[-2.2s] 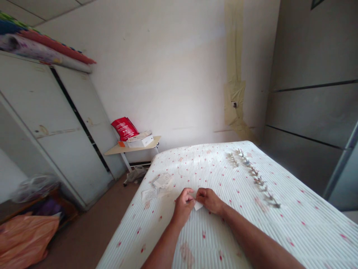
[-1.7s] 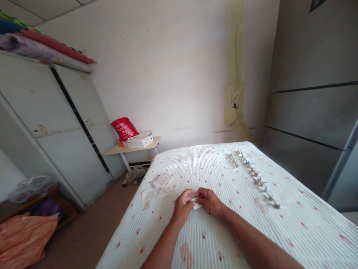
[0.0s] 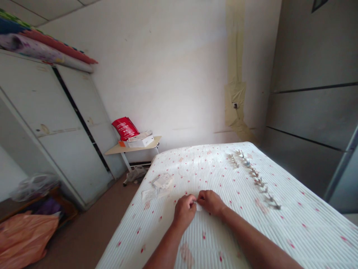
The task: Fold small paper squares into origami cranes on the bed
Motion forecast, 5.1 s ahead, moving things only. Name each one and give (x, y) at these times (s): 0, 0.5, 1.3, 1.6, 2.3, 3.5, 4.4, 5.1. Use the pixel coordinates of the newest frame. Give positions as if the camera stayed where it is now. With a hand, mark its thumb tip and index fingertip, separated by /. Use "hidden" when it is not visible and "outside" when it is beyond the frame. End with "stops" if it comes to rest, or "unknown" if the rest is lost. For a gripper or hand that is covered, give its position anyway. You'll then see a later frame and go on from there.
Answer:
right hand: (201, 200)/(199, 202) (203, 201)/(201, 200) (202, 204)/(199, 206) (202, 208)/(200, 212) (203, 206)/(202, 209) (203, 204)/(200, 207) (202, 201)/(201, 206) (204, 204)/(201, 208)

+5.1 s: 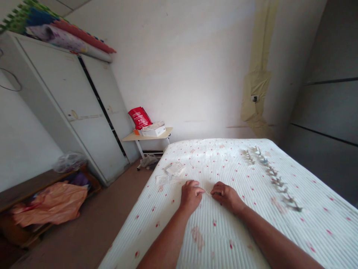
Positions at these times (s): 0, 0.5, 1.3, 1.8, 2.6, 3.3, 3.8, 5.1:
left hand: (199, 193)/(204, 192) (201, 195)/(207, 190) (201, 195)/(209, 189) (202, 195)/(208, 189) (207, 196)/(208, 193) (207, 196)/(208, 192) (208, 196)/(208, 192) (204, 196)/(210, 196)
right hand: (214, 194)/(211, 198) (215, 190)/(214, 194) (216, 194)/(214, 196) (217, 195)/(214, 197) (217, 197)/(209, 187) (218, 196)/(210, 188) (217, 196)/(209, 188) (215, 192)/(213, 195)

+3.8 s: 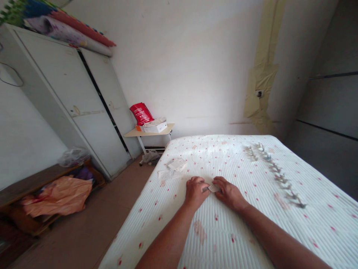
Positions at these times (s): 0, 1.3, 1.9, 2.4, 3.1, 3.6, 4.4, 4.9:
right hand: (219, 192)/(211, 183) (217, 188)/(215, 191) (216, 188)/(215, 190) (217, 189)/(215, 189) (222, 184)/(220, 183) (218, 187)/(218, 186) (219, 187)/(217, 185) (217, 189)/(216, 184)

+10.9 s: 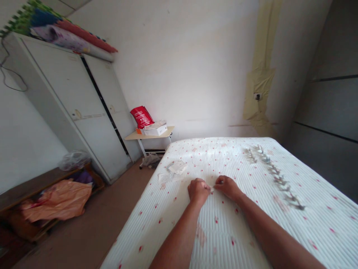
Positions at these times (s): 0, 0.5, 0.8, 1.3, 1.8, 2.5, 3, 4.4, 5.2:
right hand: (217, 186)/(217, 186) (216, 189)/(216, 186) (218, 187)/(216, 185) (215, 190)/(216, 186) (215, 189)/(216, 186) (219, 187)/(217, 186) (217, 187)/(216, 184) (216, 189)/(213, 190) (217, 191)/(215, 195)

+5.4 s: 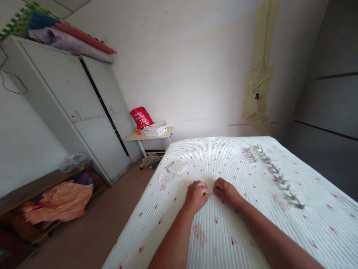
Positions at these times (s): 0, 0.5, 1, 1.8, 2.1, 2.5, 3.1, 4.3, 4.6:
left hand: (207, 195)/(210, 196) (206, 193)/(210, 194) (208, 191)/(207, 192) (208, 191)/(207, 191) (207, 191)/(207, 190) (208, 191)/(207, 191) (208, 192)/(208, 188) (202, 191)/(208, 187) (206, 192)/(210, 191)
right hand: (217, 189)/(215, 193) (217, 188)/(215, 191) (216, 188)/(216, 190) (218, 188)/(217, 188) (216, 191)/(215, 188) (221, 190)/(216, 185) (221, 190)/(216, 185) (218, 192)/(213, 190) (217, 190)/(211, 190)

